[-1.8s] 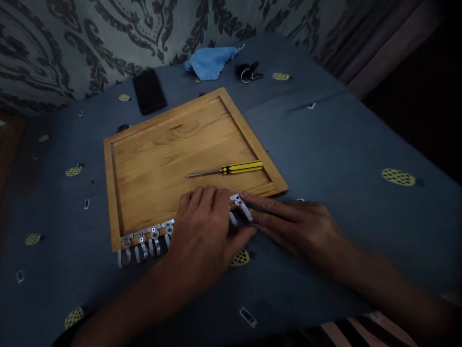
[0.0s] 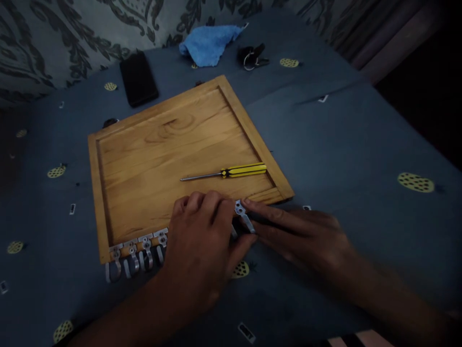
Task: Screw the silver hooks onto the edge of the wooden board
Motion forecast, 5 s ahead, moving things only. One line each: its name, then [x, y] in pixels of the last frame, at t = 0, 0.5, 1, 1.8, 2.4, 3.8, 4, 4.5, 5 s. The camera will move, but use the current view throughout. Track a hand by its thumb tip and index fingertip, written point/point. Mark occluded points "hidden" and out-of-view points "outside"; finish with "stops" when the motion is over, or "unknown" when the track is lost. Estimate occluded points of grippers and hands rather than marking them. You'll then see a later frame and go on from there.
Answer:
small metal screw: hidden hidden hidden hidden hidden hidden hidden [52, 174] [146, 188]
left hand: [250, 229]/[235, 212] [251, 230]/[235, 211] [185, 207]/[186, 192] [58, 200]/[67, 192] [63, 190]/[54, 184] [59, 178]/[73, 179] [58, 178]/[69, 181] [49, 179]/[53, 182] [142, 194]/[145, 189]
right hand: [261, 228]/[244, 224] [260, 228]/[244, 226] [254, 234]/[241, 227] [252, 232]/[235, 226] [258, 218]/[238, 208] [252, 234]/[233, 226] stops

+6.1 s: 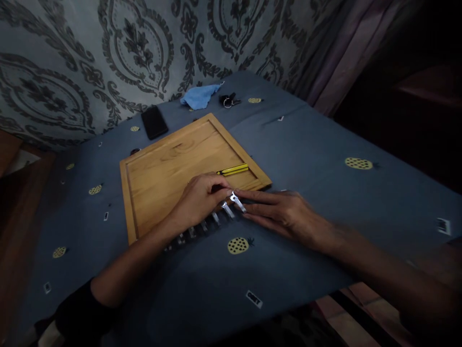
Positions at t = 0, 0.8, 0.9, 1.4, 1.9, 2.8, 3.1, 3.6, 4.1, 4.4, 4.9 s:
left hand: [231, 190]/[231, 197] [231, 193]/[230, 197] [231, 194]/[229, 197] [239, 205]/[234, 200] [245, 214]/[232, 199] stops
right hand: [248, 211]/[237, 213] [248, 212]/[240, 213] [248, 212]/[239, 213] [249, 212]/[238, 213] [249, 211]/[236, 212] [251, 210]/[236, 211] [258, 202]/[237, 201] [259, 196]/[228, 197] [257, 197]/[230, 197] [253, 184]/[235, 180] [236, 175]/[228, 172]

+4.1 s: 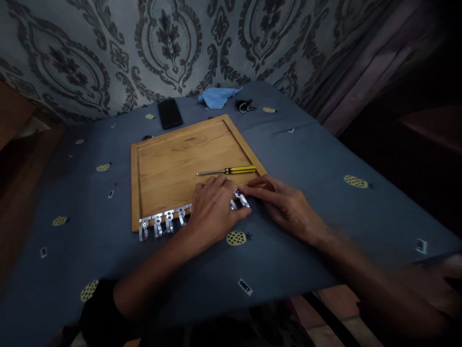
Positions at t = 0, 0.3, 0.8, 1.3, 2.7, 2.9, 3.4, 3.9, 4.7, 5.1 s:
yellow and black screwdriver: [230, 171] [230, 171] [234, 171] [276, 140] [260, 160] stops
right hand: [261, 196]/[237, 192] [261, 183]/[243, 176] [244, 173]/[237, 170] [273, 107]/[285, 111] [244, 148]/[250, 147] [240, 160]/[242, 153] [242, 164]/[245, 157] [241, 166]/[246, 157] [249, 156]/[253, 156] [245, 161]/[251, 159]

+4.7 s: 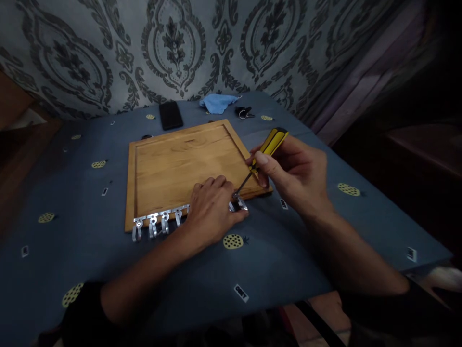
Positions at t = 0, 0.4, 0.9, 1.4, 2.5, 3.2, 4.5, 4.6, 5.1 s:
right hand: [252, 154]/[254, 157] [247, 160]/[252, 159] [253, 157]/[247, 152] [250, 159]/[246, 154] [243, 169]/[258, 162] [250, 160]/[250, 155] [252, 157]/[250, 158] [250, 157]/[252, 161] [255, 151]/[261, 159]

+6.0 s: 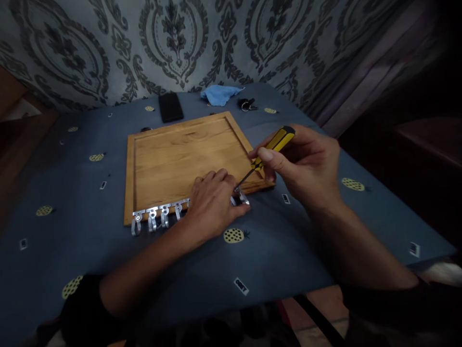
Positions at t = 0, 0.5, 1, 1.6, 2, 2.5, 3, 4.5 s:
yellow and black screwdriver: [264, 157] [264, 157] [266, 155] [264, 157] [262, 154] [272, 152] [265, 156] [264, 154]
right hand: [253, 150]/[263, 158] [250, 156]/[262, 156] [250, 151]/[265, 157] [251, 152]/[265, 156] [255, 150]/[252, 144] [257, 148]/[272, 152] [248, 158]/[267, 156] [248, 153]/[267, 158]

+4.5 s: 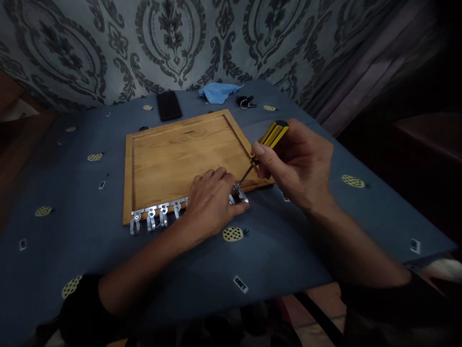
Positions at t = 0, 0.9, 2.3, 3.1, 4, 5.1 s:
right hand: [246, 151]/[266, 155] [243, 149]/[267, 156] [242, 149]/[268, 156] [250, 146]/[270, 154] [239, 157]/[256, 153] [252, 143]/[255, 142]

